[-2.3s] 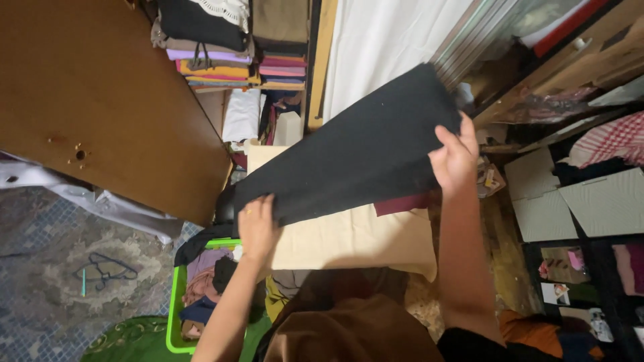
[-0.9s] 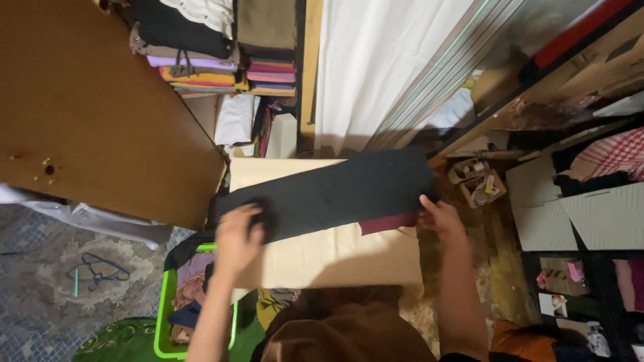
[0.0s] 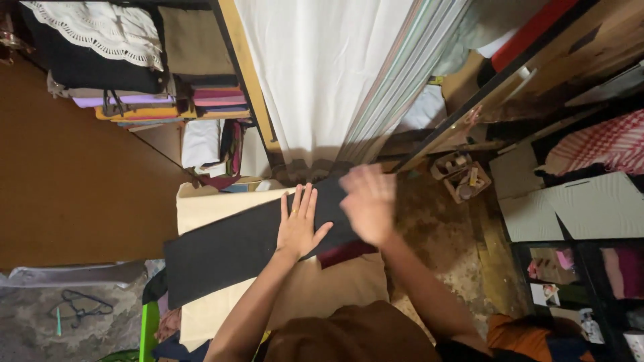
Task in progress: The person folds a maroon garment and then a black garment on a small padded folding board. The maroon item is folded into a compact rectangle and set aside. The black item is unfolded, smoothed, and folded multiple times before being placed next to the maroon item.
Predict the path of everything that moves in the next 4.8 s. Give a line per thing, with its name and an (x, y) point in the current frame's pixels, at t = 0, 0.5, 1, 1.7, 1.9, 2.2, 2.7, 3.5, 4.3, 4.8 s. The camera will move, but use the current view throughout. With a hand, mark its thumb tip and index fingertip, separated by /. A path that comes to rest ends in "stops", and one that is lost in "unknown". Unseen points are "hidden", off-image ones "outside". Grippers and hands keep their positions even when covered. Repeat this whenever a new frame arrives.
left hand: (334, 225)/(316, 191) (331, 228)/(315, 194) (149, 283)/(101, 308) (250, 251)/(250, 255) (192, 259)/(188, 263) (238, 261)/(238, 255) (254, 252)/(253, 252) (178, 268)/(145, 262) (195, 250)/(165, 250) (204, 248)/(179, 242)
right hand: (349, 200)/(349, 182) (331, 211)/(331, 188) (329, 222)/(327, 199) (330, 221)/(329, 198) (330, 222)/(330, 198) (331, 220)/(331, 197) (332, 221)/(332, 198) (324, 228)/(323, 202) (397, 198)/(401, 193) (347, 217)/(348, 218)

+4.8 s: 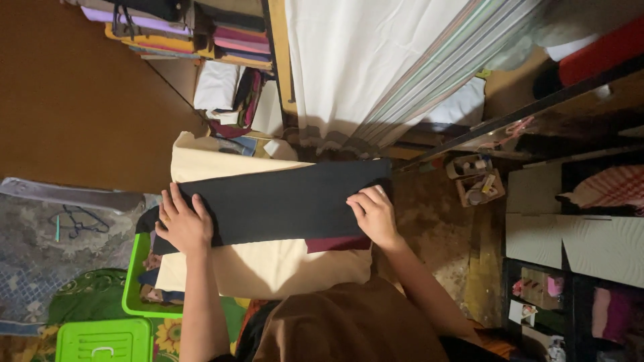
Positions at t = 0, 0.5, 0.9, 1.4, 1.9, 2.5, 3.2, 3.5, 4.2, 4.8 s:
black garment: (282, 204) (282, 203) (280, 206) (284, 205) (278, 207) (276, 206) (280, 207) (257, 192) (178, 261) (212, 219)
left hand: (197, 197)/(173, 185) (197, 197)/(172, 185) (197, 198)/(172, 186) (197, 198)/(172, 186) (199, 199)/(173, 185) (167, 208)/(173, 217) (160, 204)/(161, 207) (127, 240)/(125, 222) (95, 332)/(96, 302) (154, 250)/(131, 196)
right hand: (350, 200)/(350, 200) (359, 199)/(359, 200) (353, 202)/(353, 204) (414, 163)/(420, 154) (339, 191)/(335, 171) (377, 195)/(389, 205) (386, 198)/(416, 187) (384, 154)/(388, 144) (220, 202)/(212, 181) (177, 287)/(199, 257)

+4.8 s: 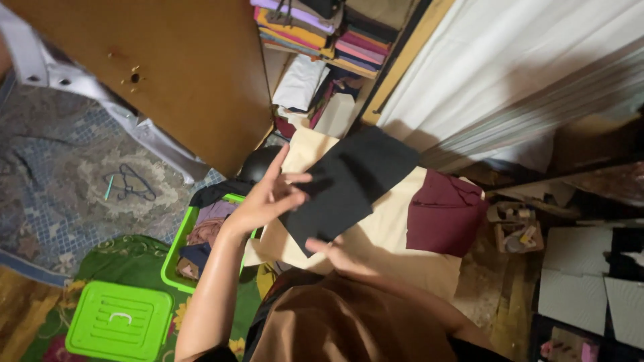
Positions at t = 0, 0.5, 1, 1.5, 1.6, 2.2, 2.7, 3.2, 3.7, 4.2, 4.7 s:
black garment: (347, 186) (348, 184) (354, 175) (355, 177) (350, 187) (345, 194) (353, 190) (349, 189) (402, 141) (347, 193) (353, 164)
left hand: (300, 201)/(288, 149) (318, 184)/(311, 175) (327, 173)/(318, 148) (320, 190)/(311, 176) (316, 200)/(310, 186) (340, 173)/(334, 161) (350, 152)/(343, 144) (361, 169)/(349, 160) (355, 157)/(363, 146) (316, 209)/(324, 200) (341, 155)/(327, 166)
right hand: (301, 243)/(312, 223) (314, 225)/(319, 208) (375, 176)/(386, 178) (339, 215)/(343, 205) (334, 231)/(336, 217) (371, 187)/(381, 181) (395, 181)/(410, 174) (370, 187)/(379, 187) (413, 172)/(420, 159) (364, 215)/(358, 202) (375, 158)/(379, 165)

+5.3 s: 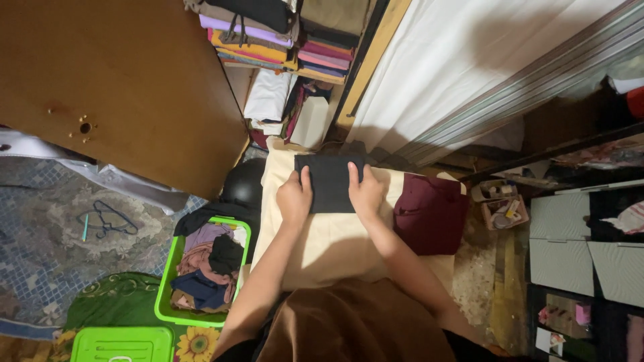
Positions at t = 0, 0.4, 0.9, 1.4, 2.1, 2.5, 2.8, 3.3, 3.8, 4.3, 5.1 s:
black garment: (330, 183) (334, 182) (330, 184) (329, 185) (327, 184) (313, 198) (319, 205) (304, 202) (298, 198) stops
left hand: (306, 169)/(302, 186) (323, 177)/(315, 165) (322, 168)/(316, 149) (319, 169)/(313, 150) (317, 170)/(292, 144) (291, 177)/(270, 165) (321, 186)/(313, 161) (334, 200)/(332, 173) (386, 236)/(379, 209) (425, 231)/(426, 212) (428, 184)/(423, 178)
right hand: (350, 165)/(362, 173) (355, 169)/(369, 158) (341, 171)/(338, 153) (339, 171)/(339, 154) (337, 175)/(354, 147) (337, 181)/(352, 161) (331, 194)/(336, 175) (444, 203)/(454, 193) (433, 229)/(457, 218) (438, 236)/(454, 217) (438, 209)/(450, 204)

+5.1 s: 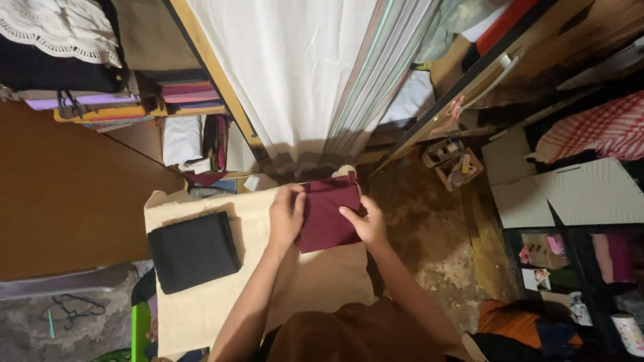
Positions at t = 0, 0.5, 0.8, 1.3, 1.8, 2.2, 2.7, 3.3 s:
black garment: (194, 251) (194, 251) (194, 251) (194, 251) (212, 243) (226, 237) (146, 237) (207, 237)
maroon garment: (328, 213) (331, 214) (286, 216) (197, 245) (192, 247) (183, 251) (106, 274) (188, 211)
left hand: (305, 195)/(299, 190) (328, 211)/(319, 207) (265, 209)/(263, 204) (168, 236)/(173, 247) (170, 235)/(164, 243) (162, 234)/(162, 242) (101, 249)/(135, 247) (172, 209)/(171, 216)
right hand: (337, 211)/(349, 202) (332, 203)/(349, 202) (293, 200)/(305, 192) (201, 226)/(225, 217) (199, 236)/(227, 224) (179, 261)/(203, 235) (107, 284)/(118, 234) (202, 201)/(210, 190)

